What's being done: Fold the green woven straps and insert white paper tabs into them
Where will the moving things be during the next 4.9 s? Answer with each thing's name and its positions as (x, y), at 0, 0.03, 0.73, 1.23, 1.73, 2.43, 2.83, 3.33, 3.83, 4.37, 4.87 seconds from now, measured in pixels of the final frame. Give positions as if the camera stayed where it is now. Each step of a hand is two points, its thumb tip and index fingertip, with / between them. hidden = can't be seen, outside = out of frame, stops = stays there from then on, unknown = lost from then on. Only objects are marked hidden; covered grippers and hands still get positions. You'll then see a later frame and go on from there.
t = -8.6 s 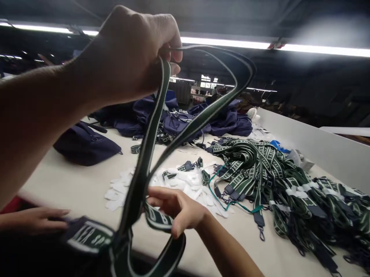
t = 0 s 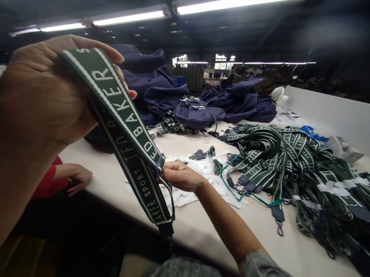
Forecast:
green woven strap with white lettering: (121, 135) (122, 133) (121, 126) (159, 163) (172, 167) (149, 167) (151, 175) (156, 181) (161, 178) (163, 176) (157, 175)
right hand: (164, 173)/(157, 179) (164, 175)/(157, 181) (160, 162)/(160, 163) (174, 168)/(171, 172) (179, 162)/(172, 161) (160, 166)/(165, 168) (158, 173)/(167, 176) (156, 178)/(155, 182) (163, 174)/(161, 170) (164, 171)/(162, 176) (165, 185)/(162, 179)

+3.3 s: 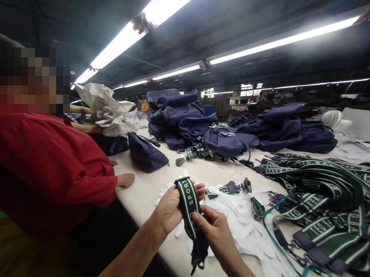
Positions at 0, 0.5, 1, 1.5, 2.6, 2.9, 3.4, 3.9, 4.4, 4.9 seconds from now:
green woven strap with white lettering: (192, 215) (199, 214) (201, 211) (193, 207) (175, 233) (176, 227) (198, 229) (197, 233) (209, 249) outside
white serrated paper tab: hidden hidden hidden hidden hidden (229, 180) (193, 193) (199, 220) (206, 252) outside
left hand: (193, 187)/(196, 185) (194, 189)/(203, 188) (203, 197)/(208, 194) (198, 208)/(202, 207) (176, 229)/(180, 236) (177, 226)/(181, 232) (197, 233)/(200, 236) (198, 235)/(199, 244) (210, 251)/(207, 262) outside
right hand: (193, 212)/(190, 216) (202, 210)/(197, 203) (202, 206)/(198, 210) (201, 223)/(196, 213) (227, 198)/(227, 203) (230, 189)/(229, 191) (200, 214)/(203, 226) (204, 235)/(205, 249) (217, 256)/(217, 259) outside

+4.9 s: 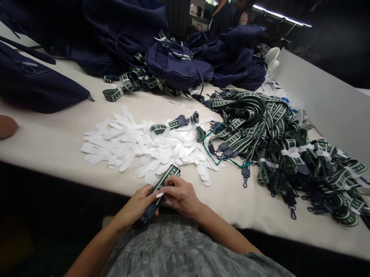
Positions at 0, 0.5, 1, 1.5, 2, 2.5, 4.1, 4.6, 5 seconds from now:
green woven strap with white lettering: (159, 194) (171, 197) (159, 192) (159, 184) (159, 194) (165, 179) (169, 182) (168, 186) (166, 190)
white serrated paper tab: (159, 195) (169, 199) (169, 199) (175, 210) (180, 220) (178, 202) hidden hidden hidden
left hand: (165, 189)/(163, 193) (169, 198)/(168, 191) (161, 190)/(156, 181) (157, 188)/(153, 176) (160, 196)/(158, 184) (159, 192)/(158, 176) unknown
right hand: (162, 195)/(157, 195) (163, 190)/(159, 194) (174, 195)/(171, 198) (173, 187)/(161, 184) (166, 188)/(162, 195) (172, 171)/(164, 182) (144, 182)/(144, 182) unknown

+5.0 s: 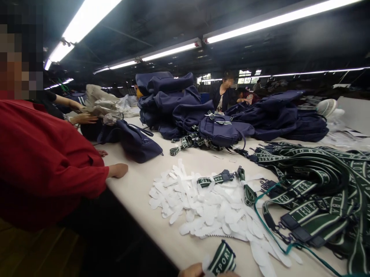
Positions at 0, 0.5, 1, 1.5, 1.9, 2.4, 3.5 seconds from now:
green woven strap with white lettering: (215, 270) outside outside (208, 276) outside outside outside
white serrated paper tab: hidden (208, 261) (205, 255) (203, 253) (203, 260) (202, 262) (210, 264)

